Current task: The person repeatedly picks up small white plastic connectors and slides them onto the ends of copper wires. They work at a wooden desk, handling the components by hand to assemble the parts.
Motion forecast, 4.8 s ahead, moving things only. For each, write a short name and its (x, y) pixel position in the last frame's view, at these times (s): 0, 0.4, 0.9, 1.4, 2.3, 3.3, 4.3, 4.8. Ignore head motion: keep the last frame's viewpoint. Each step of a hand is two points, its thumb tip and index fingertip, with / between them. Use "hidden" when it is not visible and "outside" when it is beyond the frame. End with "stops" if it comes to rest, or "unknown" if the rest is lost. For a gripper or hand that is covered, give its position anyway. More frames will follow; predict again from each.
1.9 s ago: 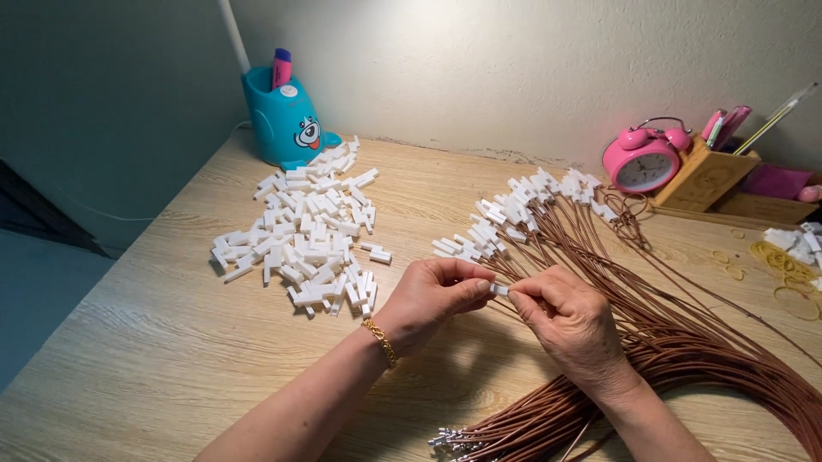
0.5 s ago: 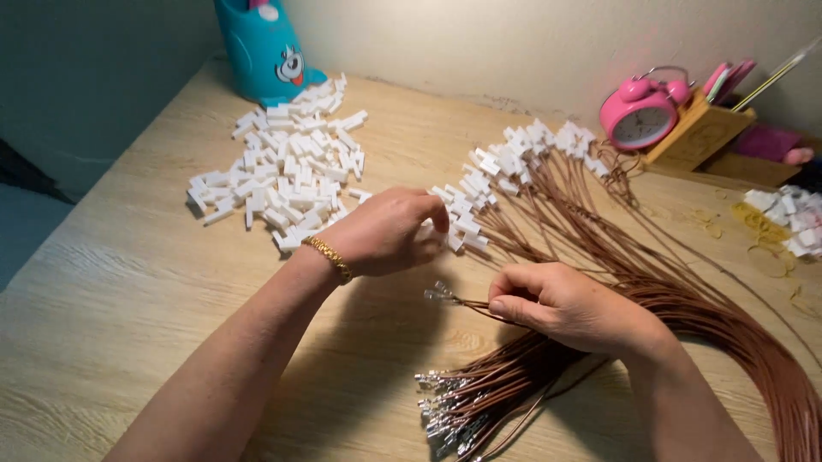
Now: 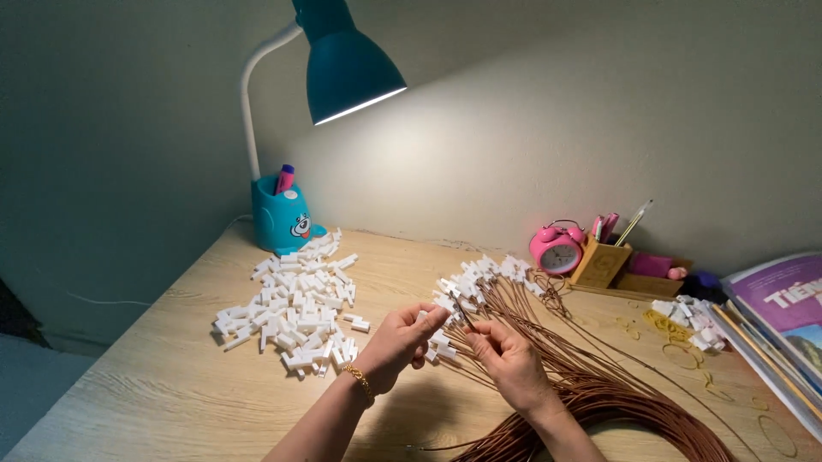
white plastic connector: (423, 317) (430, 323) (435, 315) (432, 309) (453, 316) (456, 316) (462, 322) (441, 339)
brown wire with metal terminal: (467, 323) (473, 330) (468, 332) (469, 329) (480, 329) (478, 335) (473, 340) (472, 362)
brown wire with metal terminal: (467, 318) (476, 320) (469, 331) (480, 330) (491, 327) (485, 340) (477, 347) (482, 326)
left hand: (446, 311)/(442, 324) (454, 323)/(450, 331) (453, 331)/(448, 333) (453, 333)/(453, 334) (458, 346)/(453, 325) (455, 345)/(454, 327) (465, 356)/(464, 343) (426, 331)/(417, 304)
right hand: (469, 339)/(464, 337) (467, 341)/(470, 336) (469, 342)/(468, 342) (471, 342)/(471, 351) (482, 337)/(483, 337) (477, 348)/(479, 346) (470, 349)/(469, 352) (478, 336)/(476, 338)

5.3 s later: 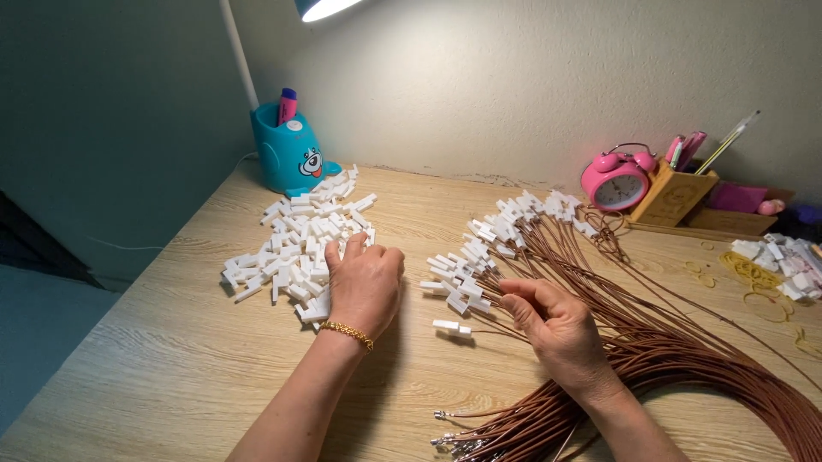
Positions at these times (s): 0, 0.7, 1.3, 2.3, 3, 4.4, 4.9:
white plastic connector: hidden (446, 275) (461, 287) (476, 287) (482, 294) (481, 302) (481, 287)
brown wire with metal terminal: (505, 294) (504, 293) (508, 297) (520, 287) (511, 297) (504, 307) (504, 292)
left hand: (389, 270)/(394, 277) (473, 272)/(471, 281) (493, 290)/(491, 290) (478, 298)/(479, 279) (488, 311)/(480, 291) (490, 319)/(487, 275) (396, 307)/(401, 273)
right hand: (506, 301)/(501, 288) (509, 297)/(507, 294) (506, 303)/(502, 297) (517, 291)/(511, 307) (513, 297)/(516, 312) (506, 310)/(503, 313) (508, 302)/(507, 291)

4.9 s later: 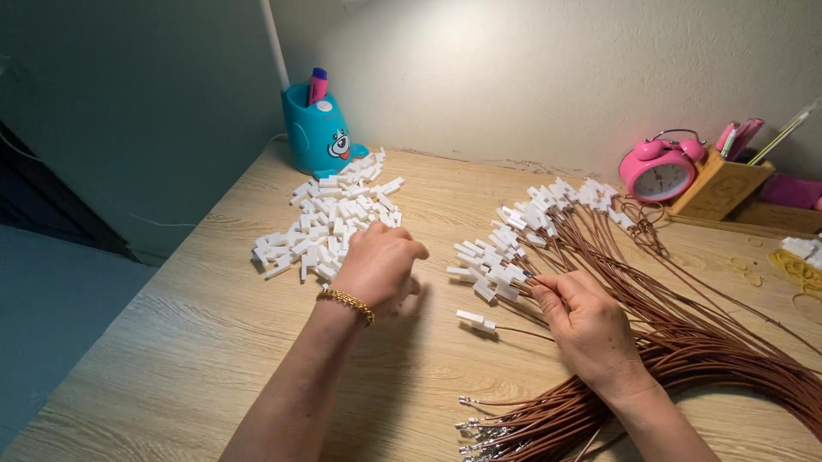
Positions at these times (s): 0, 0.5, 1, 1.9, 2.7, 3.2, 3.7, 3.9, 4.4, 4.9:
white plastic connector: hidden hidden (495, 278) (500, 282) (504, 282) (501, 281) (503, 278) (505, 281) (509, 290) (514, 291)
brown wire with metal terminal: (525, 332) (503, 332) hidden hidden hidden hidden hidden hidden hidden hidden
left hand: (422, 291)/(428, 258) (412, 296)/(419, 269) (490, 293)/(504, 263) (501, 300)/(501, 272) (502, 291)/(507, 268) (497, 290)/(504, 268) (500, 290)/(506, 266) (503, 292)/(509, 267) (513, 302)/(520, 276) (511, 301)/(523, 282)
right hand: (539, 292)/(538, 280) (496, 340)/(498, 339) (536, 298)/(529, 290) (545, 284)/(545, 282) (541, 292)/(540, 286) (539, 295)/(541, 292) (545, 284)/(543, 290) (546, 286)/(544, 292) (539, 290)/(538, 296) (539, 301)/(538, 304)

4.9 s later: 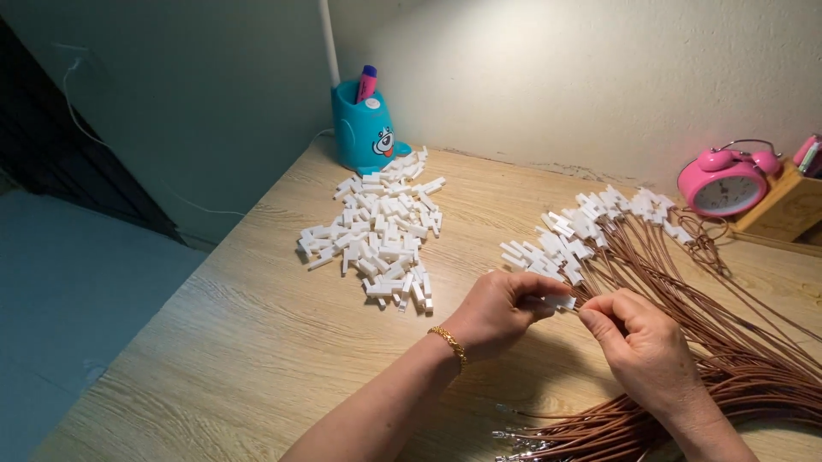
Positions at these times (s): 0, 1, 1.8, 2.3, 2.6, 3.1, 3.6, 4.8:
white plastic connector: hidden hidden hidden (515, 270) (533, 278) (535, 282) (544, 289) (540, 282)
brown wire with metal terminal: (536, 415) (532, 414) (546, 319) (591, 289) (592, 284) (582, 293) (583, 297) (590, 295)
left hand: (555, 312)/(569, 293) (425, 281)/(439, 252) (432, 309)/(437, 301) (510, 269)/(516, 263) (530, 287)/(536, 264) (542, 295)/(536, 265) (541, 302)/(545, 280) (557, 299)/(555, 266)
right hand: (585, 314)/(584, 317) (537, 413)/(553, 404) (556, 329)/(565, 343) (593, 299)/(587, 307) (595, 294)/(595, 288) (591, 298)/(588, 293) (592, 303)/(588, 294) (593, 299)/(599, 297)

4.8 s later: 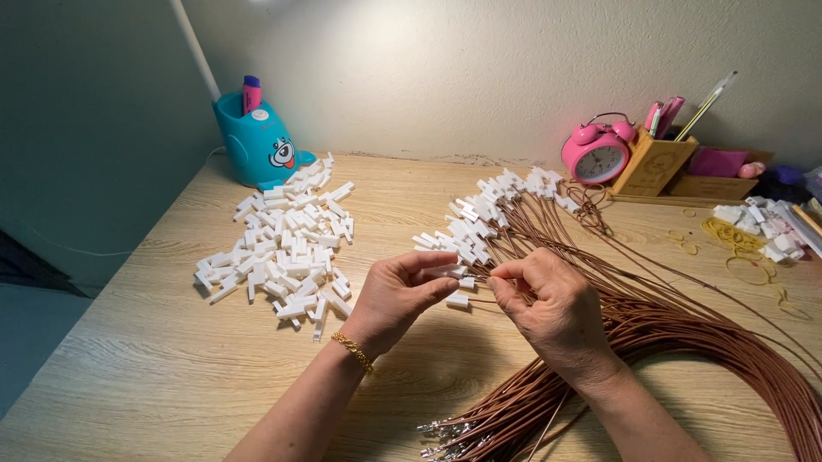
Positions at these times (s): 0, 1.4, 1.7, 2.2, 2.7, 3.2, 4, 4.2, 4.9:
white plastic connector: hidden hidden hidden hidden hidden (429, 271) (438, 279) (444, 280) (449, 290)
brown wire with metal terminal: hidden hidden hidden (464, 416) (451, 389) (478, 281) (484, 280) (483, 280) (477, 296)
left hand: (461, 285)/(456, 253) (464, 297)/(464, 254) (352, 277)/(366, 256) (343, 297)/(355, 295) (332, 302)/(337, 286) (425, 270)/(435, 248) (437, 280)/(451, 258) (441, 282)/(454, 264) (449, 298)/(459, 282)
right hand: (490, 279)/(494, 276) (480, 287)/(482, 286) (483, 297)/(478, 280) (460, 411)/(483, 396) (462, 392)/(467, 395) (487, 288)/(480, 284) (491, 284)/(490, 287) (488, 282)/(488, 280) (479, 298)/(479, 298)

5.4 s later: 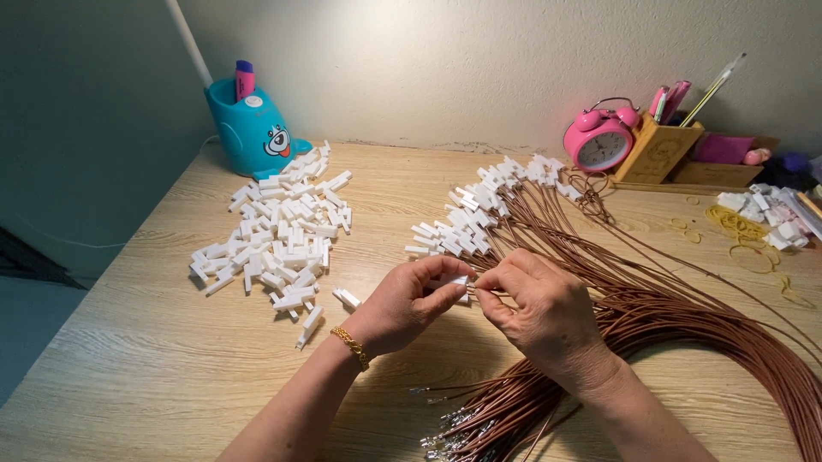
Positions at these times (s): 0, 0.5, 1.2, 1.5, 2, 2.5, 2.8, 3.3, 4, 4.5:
white plastic connector: (456, 284) (459, 282) (428, 279) (428, 279) hidden hidden hidden hidden hidden hidden
white plastic connector: (347, 299) (347, 299) (368, 292) (377, 289) (427, 264) (432, 268) (432, 266) (440, 270) stops
brown wire with metal terminal: (453, 388) (453, 388) (444, 387) (443, 339) (477, 272) (477, 270) (480, 269) (483, 267) (481, 270) (478, 279)
left hand: (465, 290)/(472, 275) (461, 291)/(474, 282) (338, 305)/(337, 307) (373, 298)/(367, 294) (429, 274)/(434, 271) (428, 280)/(448, 266) (430, 278)/(446, 267) (435, 283)/(447, 270) (428, 281)/(449, 262) (429, 280)/(450, 257)
right hand: (480, 285)/(483, 292) (475, 286)/(479, 290) (452, 396)/(458, 388) (452, 347)/(458, 353) (487, 278)/(482, 276) (485, 279)/(484, 272) (488, 276)/(485, 275) (490, 275)/(487, 273) (487, 274)/(488, 271) (484, 278)/(484, 275)

